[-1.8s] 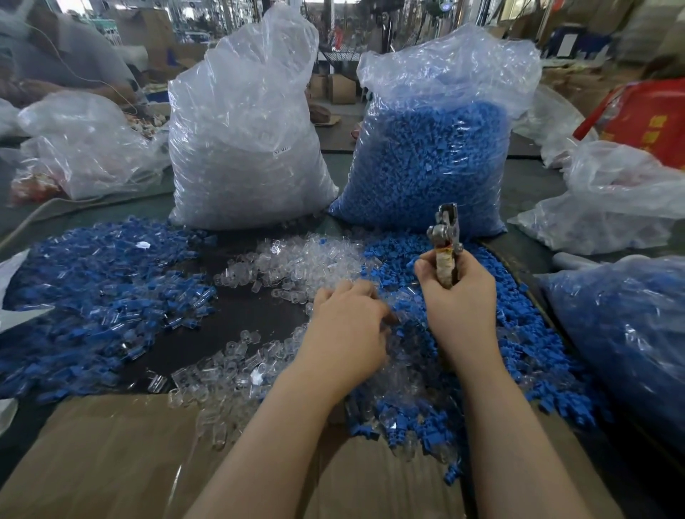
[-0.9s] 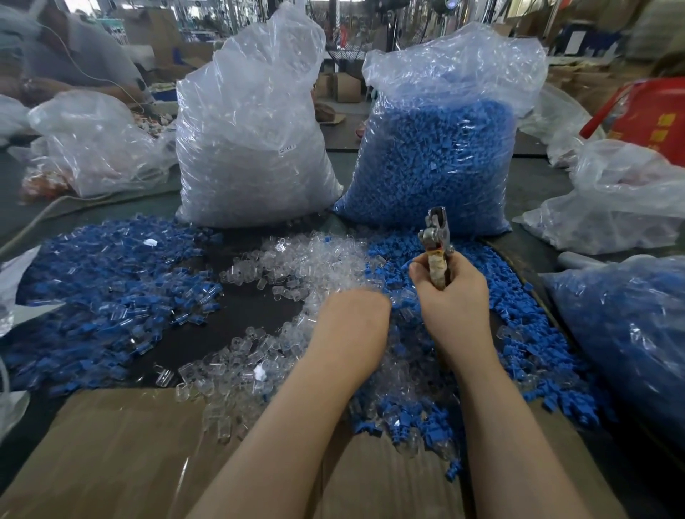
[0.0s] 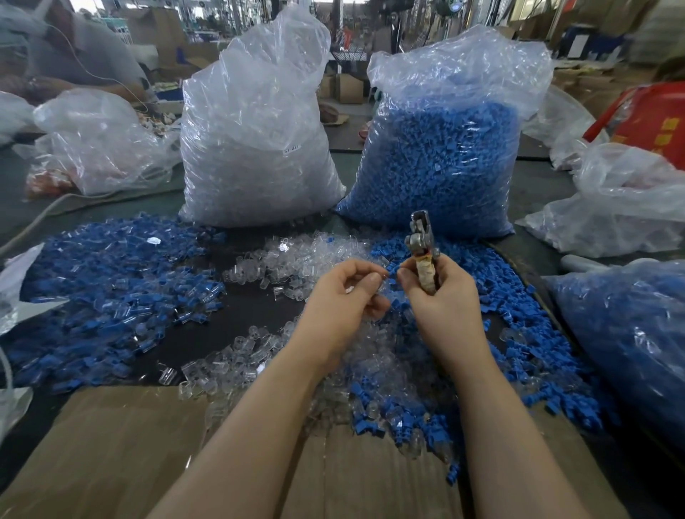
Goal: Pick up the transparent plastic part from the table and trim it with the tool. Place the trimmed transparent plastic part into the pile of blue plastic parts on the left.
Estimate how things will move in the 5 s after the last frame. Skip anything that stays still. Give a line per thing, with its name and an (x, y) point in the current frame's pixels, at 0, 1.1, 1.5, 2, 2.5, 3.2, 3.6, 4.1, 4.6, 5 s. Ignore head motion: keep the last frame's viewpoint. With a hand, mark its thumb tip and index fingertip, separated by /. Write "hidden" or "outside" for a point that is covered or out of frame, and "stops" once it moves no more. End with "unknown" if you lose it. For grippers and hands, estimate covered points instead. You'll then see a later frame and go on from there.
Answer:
metal pliers with taped handle: (422, 248) (420, 242) (413, 243) (406, 245) (405, 252) (392, 274) (391, 273) (427, 261) (450, 279) (437, 291)
small transparent plastic part: (381, 274) (375, 265) (379, 265) (380, 263) (368, 258) (369, 256) (369, 256) (217, 253) hidden hidden
left hand: (374, 279)/(386, 277) (376, 276)/(371, 264) (381, 275)/(376, 269) (381, 272)/(378, 266) (367, 266)/(364, 261) (369, 265)/(368, 259) (368, 263)/(367, 258) (223, 257)/(226, 254) (162, 279)/(162, 270) (297, 277)/(299, 269)
right hand: (400, 270)/(402, 270) (392, 264)/(396, 265) (388, 262)/(394, 265) (385, 265)/(392, 269) (389, 275)/(387, 273) (389, 300)/(381, 289) (396, 303)/(385, 293) (422, 281)/(429, 284) (460, 303)/(466, 309) (442, 313)/(454, 309)

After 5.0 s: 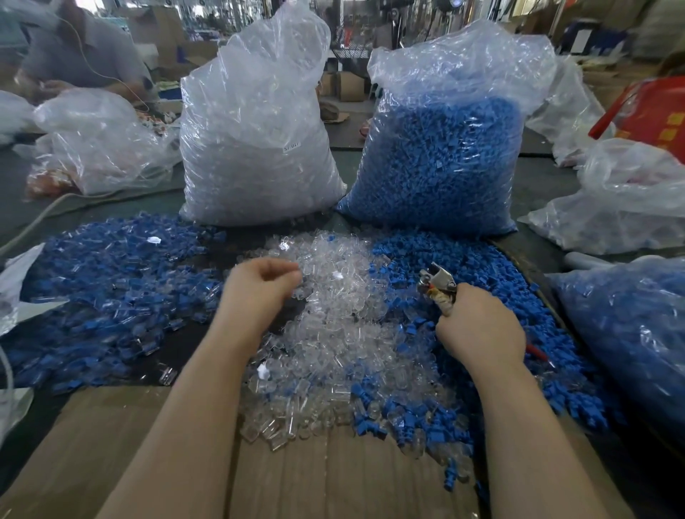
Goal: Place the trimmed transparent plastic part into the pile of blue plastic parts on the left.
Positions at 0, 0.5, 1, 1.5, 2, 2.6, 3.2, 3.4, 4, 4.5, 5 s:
metal pliers with taped handle: (440, 289) (443, 290) (443, 286) (438, 255) (412, 243) (416, 238) (400, 243) (397, 244) (398, 253) (384, 266) (384, 270)
small transparent plastic part: hidden hidden (321, 288) (335, 271) (343, 259) (357, 264) (373, 265) (374, 268) (360, 258) (360, 249) (360, 249)
left hand: (298, 275)/(300, 268) (321, 297)/(320, 286) (325, 295)/(320, 279) (339, 276)/(330, 267) (344, 260)/(339, 259) (355, 269)/(352, 263) (372, 272)/(373, 267) (374, 274)/(375, 266) (358, 263)/(354, 261) (358, 257)/(357, 253) (357, 255)/(357, 252)
right hand: (445, 312)/(457, 307) (450, 316)/(462, 315) (450, 310)/(464, 303) (434, 276)/(434, 277) (392, 265)/(399, 262) (383, 262)/(395, 257) (378, 267)/(386, 262) (380, 270)/(386, 264) (383, 274)/(386, 270) (370, 288)/(374, 280) (378, 292)/(378, 290)

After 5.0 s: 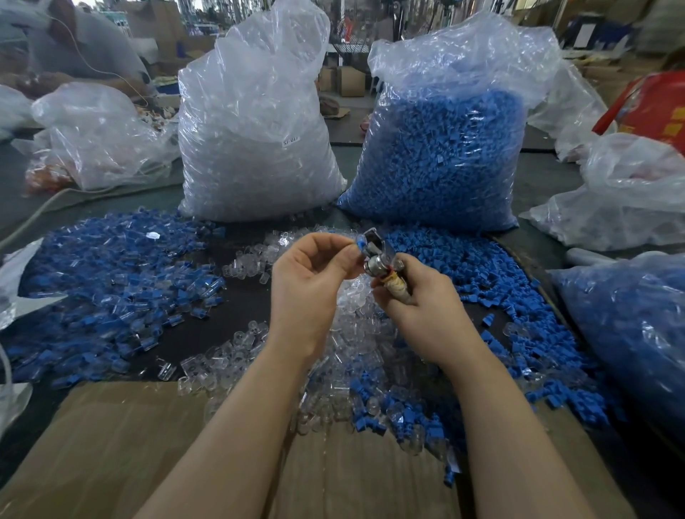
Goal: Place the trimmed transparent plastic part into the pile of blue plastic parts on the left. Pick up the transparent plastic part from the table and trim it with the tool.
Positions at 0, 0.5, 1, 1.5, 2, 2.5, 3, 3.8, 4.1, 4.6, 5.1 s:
metal pliers with taped handle: (383, 265) (385, 267) (384, 267) (413, 258) (445, 276) (442, 284) (436, 255) (404, 239) (399, 239) (395, 244) (391, 258)
small transparent plastic part: (360, 244) (363, 247) (361, 247) (204, 255) hidden hidden hidden hidden hidden hidden hidden
small transparent plastic part: hidden hidden hidden hidden hidden hidden (329, 254) (362, 262) (367, 263) (371, 263) (356, 244)
left hand: (356, 250)/(356, 247) (360, 254)/(358, 249) (360, 254)/(358, 249) (206, 254)/(212, 248) (240, 243)/(246, 239) (327, 298)/(321, 293) (336, 262)/(326, 250) (360, 268)/(357, 259) (365, 267)/(368, 258) (371, 270)/(372, 260) (353, 254)/(352, 244)
right hand: (377, 288)/(378, 286) (376, 289)/(378, 286) (382, 292)/(376, 282) (406, 277)/(418, 281) (453, 300)/(462, 299) (450, 311)/(461, 306) (433, 275)/(440, 280) (379, 265)/(387, 257) (377, 267)/(389, 261) (379, 266)/(382, 263) (378, 279)/(382, 276)

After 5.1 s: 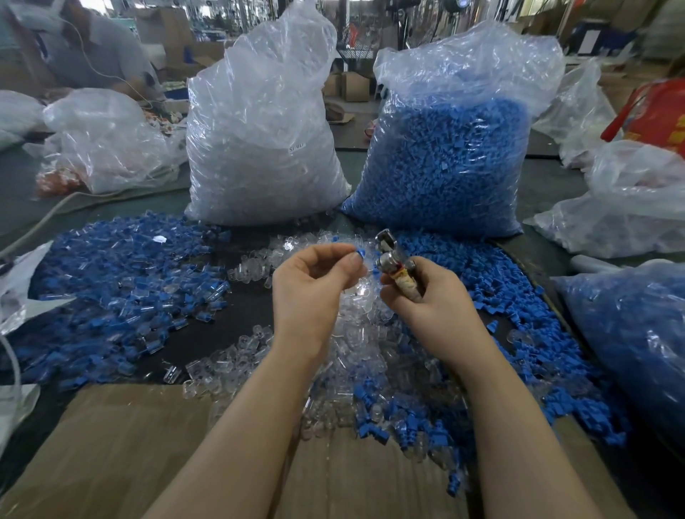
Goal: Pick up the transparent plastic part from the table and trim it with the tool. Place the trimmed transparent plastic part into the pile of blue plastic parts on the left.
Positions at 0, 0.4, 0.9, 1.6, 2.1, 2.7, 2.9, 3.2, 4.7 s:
metal pliers with taped handle: (395, 265) (386, 272) (388, 274) (409, 263) (408, 269) (384, 277) (375, 280) (449, 273) (404, 237)
small transparent plastic part: (360, 251) (364, 252) (367, 255) (248, 241) hidden hidden hidden hidden hidden
left hand: (357, 261)/(356, 251) (360, 262)/(359, 252) (365, 265)/(364, 255) (253, 247)/(254, 243) (169, 267)/(175, 262) (386, 289)/(374, 289) (373, 276)/(361, 282) (350, 290)/(326, 279) (349, 269)/(341, 259)
right hand: (381, 286)/(386, 283) (372, 294)/(377, 288) (381, 300)/(380, 295) (401, 285)/(410, 285) (404, 290)/(413, 289) (392, 307)/(395, 289) (400, 305)/(406, 280) (461, 311)/(492, 301) (391, 277)/(388, 270)

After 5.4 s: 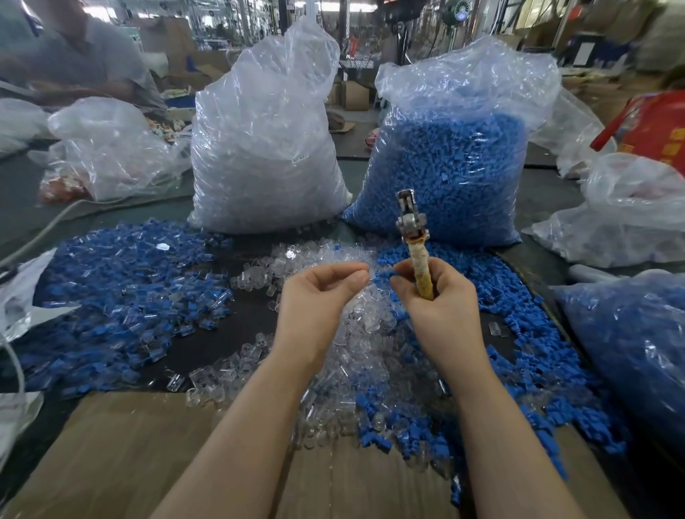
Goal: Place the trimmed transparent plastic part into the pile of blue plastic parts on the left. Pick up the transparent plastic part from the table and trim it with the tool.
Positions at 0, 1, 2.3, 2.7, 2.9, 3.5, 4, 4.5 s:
metal pliers with taped handle: (415, 238) (399, 241) (395, 257) (379, 272) (379, 273) (378, 276) (379, 270) (461, 277)
small transparent plastic part: (369, 270) (373, 270) (352, 255) (350, 251) (351, 253) (350, 253) (347, 253) (221, 260)
left hand: (366, 276)/(367, 267) (371, 278)/(368, 271) (350, 261)/(347, 255) (346, 258)/(347, 253) (348, 259)/(348, 253) (348, 260)/(348, 254) (344, 261)/(344, 255) (225, 259)/(228, 256)
right hand: (389, 274)/(395, 273) (384, 272)/(394, 282) (384, 302)/(391, 295) (377, 317)/(392, 307) (378, 319)/(389, 306) (391, 323)/(389, 317) (390, 321)/(391, 310) (465, 307)/(479, 313)

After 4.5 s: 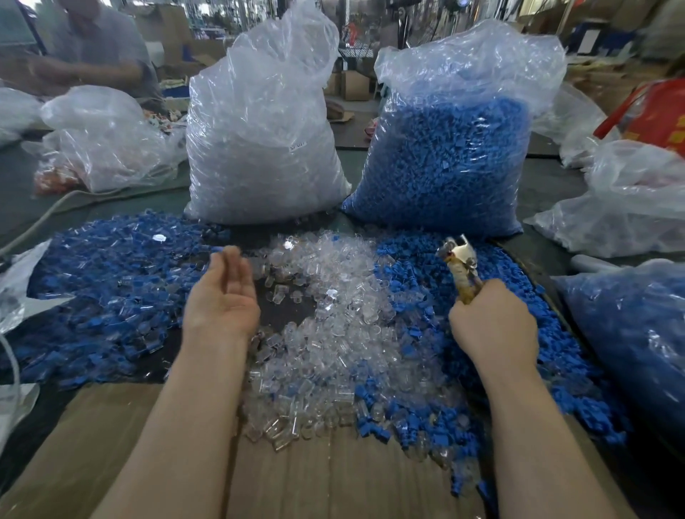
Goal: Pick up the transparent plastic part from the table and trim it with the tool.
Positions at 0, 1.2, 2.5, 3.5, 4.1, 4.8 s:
metal pliers with taped handle: (461, 268) (445, 266) (398, 238) (382, 268) (383, 270) (398, 260)
small transparent plastic part: hidden hidden (376, 265) (353, 247) (356, 250) (312, 239)
left hand: (222, 250)/(225, 247) (278, 291)/(274, 290) (374, 272)/(375, 266) (349, 252)/(349, 250) (352, 257)/(354, 251) (308, 249)/(311, 245)
right hand: (465, 298)/(480, 304) (447, 294)/(463, 300) (382, 268)/(393, 279) (378, 309)/(382, 298) (389, 315)/(382, 305) (398, 292)/(401, 292)

